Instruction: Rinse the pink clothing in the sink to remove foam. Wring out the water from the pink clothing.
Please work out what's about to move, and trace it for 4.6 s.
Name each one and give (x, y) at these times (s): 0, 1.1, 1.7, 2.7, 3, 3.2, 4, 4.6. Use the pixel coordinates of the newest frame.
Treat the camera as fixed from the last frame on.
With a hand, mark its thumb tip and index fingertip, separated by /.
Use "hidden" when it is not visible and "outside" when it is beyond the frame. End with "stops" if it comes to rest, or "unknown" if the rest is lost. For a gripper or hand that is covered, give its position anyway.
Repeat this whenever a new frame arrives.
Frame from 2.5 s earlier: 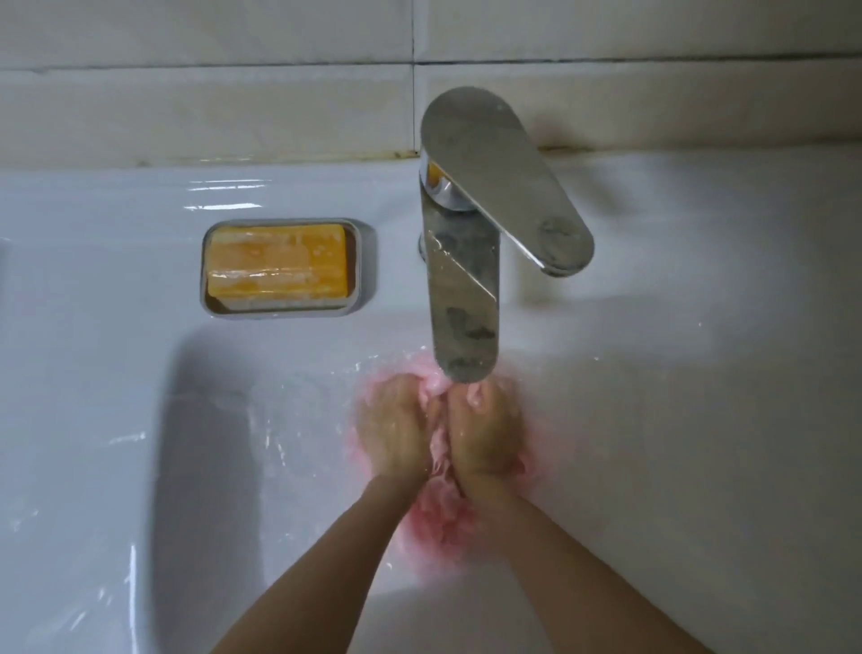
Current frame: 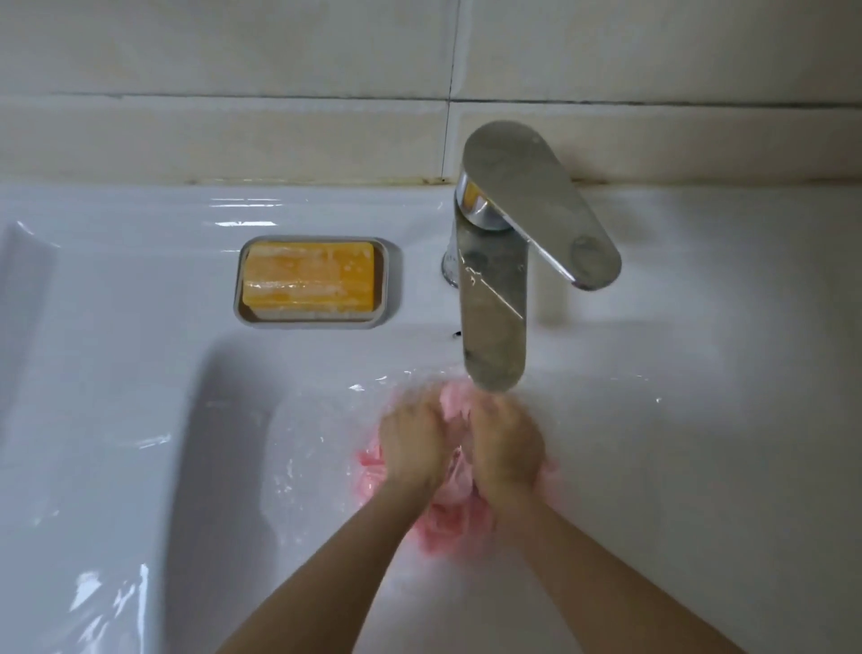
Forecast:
pink garment: (455, 479) (454, 459) (450, 464) (478, 487) (471, 476) (507, 478) hidden hidden
left hand: (455, 400)/(443, 409) (415, 391)/(442, 402) (456, 486)/(429, 424) (371, 472)/(374, 465) (347, 472)/(357, 486) (412, 491)/(438, 492) unknown
right hand: (482, 387)/(471, 408) (460, 398)/(469, 419) (446, 470)/(465, 409) (558, 438)/(540, 419) (593, 485)/(588, 448) (423, 562)/(436, 511) unknown

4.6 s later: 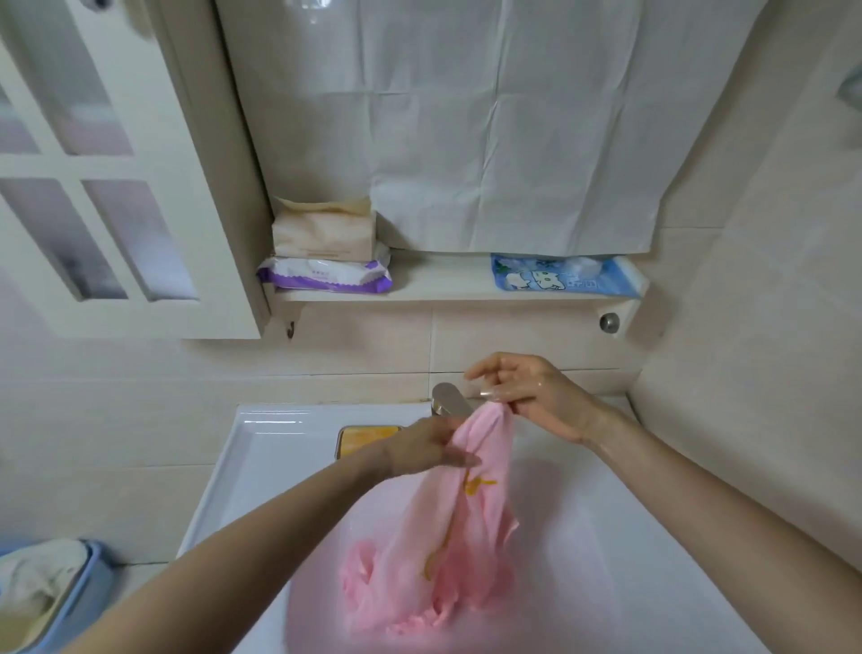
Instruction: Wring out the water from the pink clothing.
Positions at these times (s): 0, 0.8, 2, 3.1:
pink garment: (444, 533) (481, 478) (486, 344) (455, 364)
left hand: (482, 465)/(482, 448) (424, 384)/(420, 383) (403, 199)/(393, 206) (498, 424)/(444, 366)
right hand: (486, 400)/(471, 384) (531, 346)/(546, 356) (622, 74)/(614, 54) (393, 142)/(403, 143)

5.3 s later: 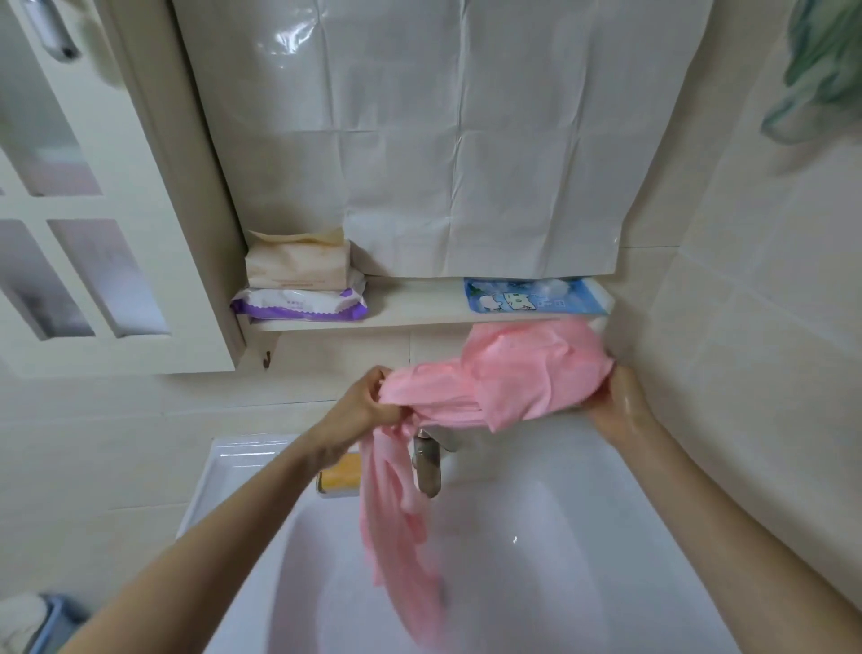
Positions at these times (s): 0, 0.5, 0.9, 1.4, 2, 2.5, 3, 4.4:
pink garment: (458, 391) (421, 448) (432, 425) (433, 400) (462, 401) (455, 469) (462, 463) (442, 491)
left hand: (407, 430)/(404, 394) (459, 406)/(470, 358) (463, 509)/(416, 434) (484, 505)/(469, 467) (392, 404)/(410, 400) (458, 412)/(462, 402) (447, 493)/(428, 425) (451, 448)/(446, 439)
right hand: (575, 357)/(571, 345) (429, 418)/(446, 320) (444, 355)/(432, 332) (435, 344)/(436, 330) (553, 359)/(531, 345) (463, 479)/(476, 375) (466, 413)/(450, 380) (419, 391)/(406, 391)

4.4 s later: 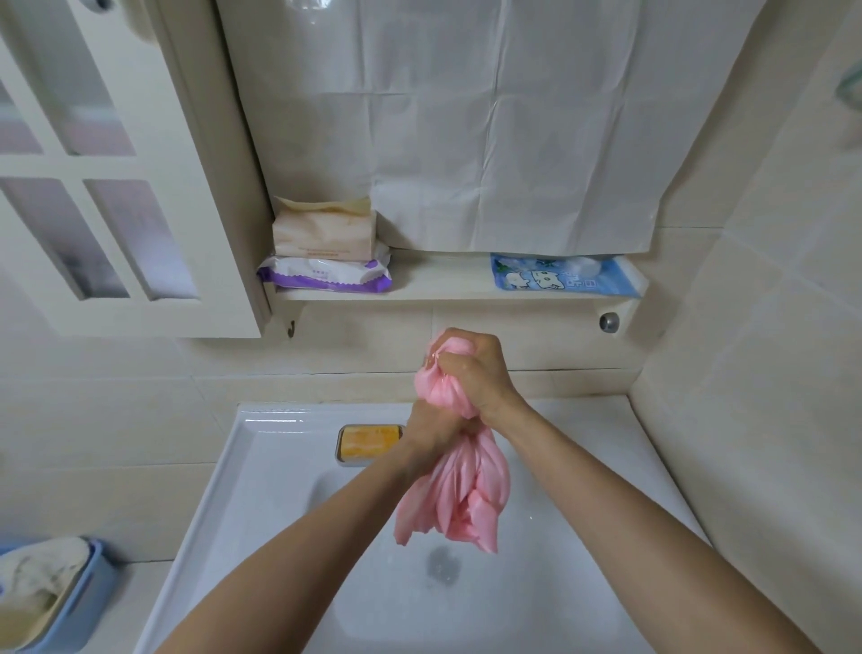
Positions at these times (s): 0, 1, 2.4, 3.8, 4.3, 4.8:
pink garment: (461, 465) (465, 432) (466, 436) (465, 418) (463, 405) (460, 392)
left hand: (471, 424)/(466, 414) (494, 426)/(443, 343) (464, 363)/(463, 368) (504, 349)/(491, 344) unknown
right hand: (441, 365)/(429, 364) (446, 354)/(439, 362) (447, 328)/(470, 338) (429, 407)/(426, 385) unknown

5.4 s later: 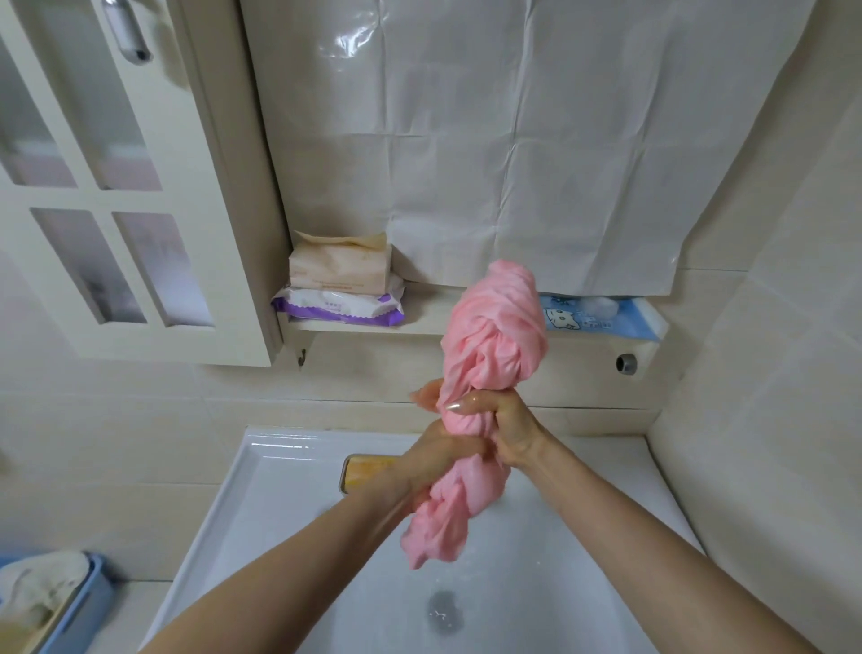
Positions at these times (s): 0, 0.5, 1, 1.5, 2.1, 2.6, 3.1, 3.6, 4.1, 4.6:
pink garment: (478, 378) (473, 365) (460, 352) (395, 340) (440, 339) (449, 316) (478, 318) (448, 305) (468, 316) (470, 319)
right hand: (452, 411)/(423, 397) (435, 394)/(444, 372) (435, 388)/(435, 377) (457, 408)/(394, 448) (420, 446)/(413, 442) (426, 468)/(432, 462) (448, 471)/(456, 462) (448, 469)/(454, 453) (436, 470)/(436, 460) (439, 483)/(447, 468)

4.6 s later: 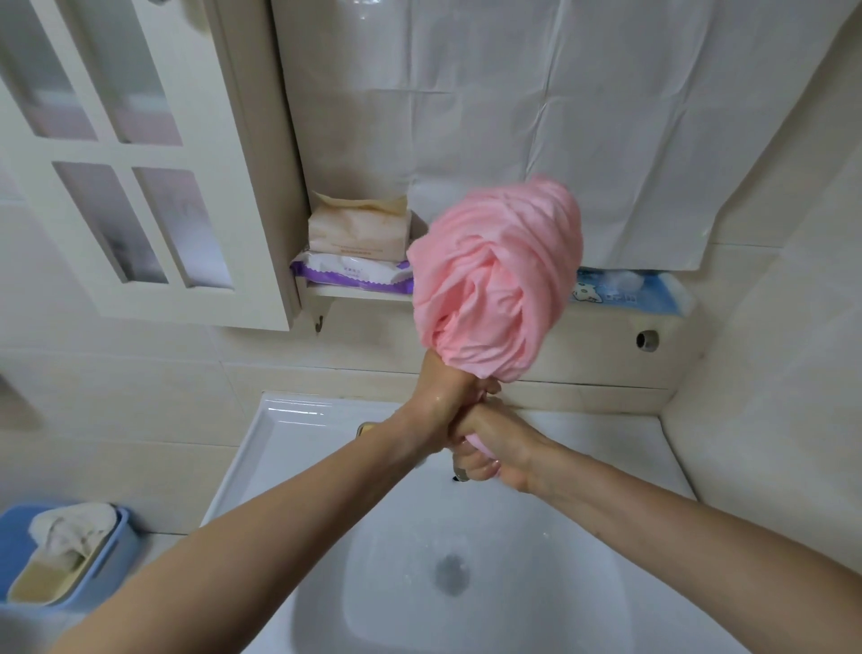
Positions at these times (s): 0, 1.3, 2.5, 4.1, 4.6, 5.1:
pink garment: (493, 286) (469, 368) (481, 436) (444, 511) (440, 536) (416, 555)
left hand: (494, 360)/(487, 363) (495, 420)/(493, 430) (534, 379)/(525, 350) (504, 438)/(501, 416) (478, 438)/(461, 427) (465, 447)/(457, 425)
right hand: (456, 447)/(464, 433) (474, 381)/(479, 351) (448, 425)/(443, 412) (436, 387)/(445, 355) (463, 404)/(461, 401) (448, 405)/(461, 400)

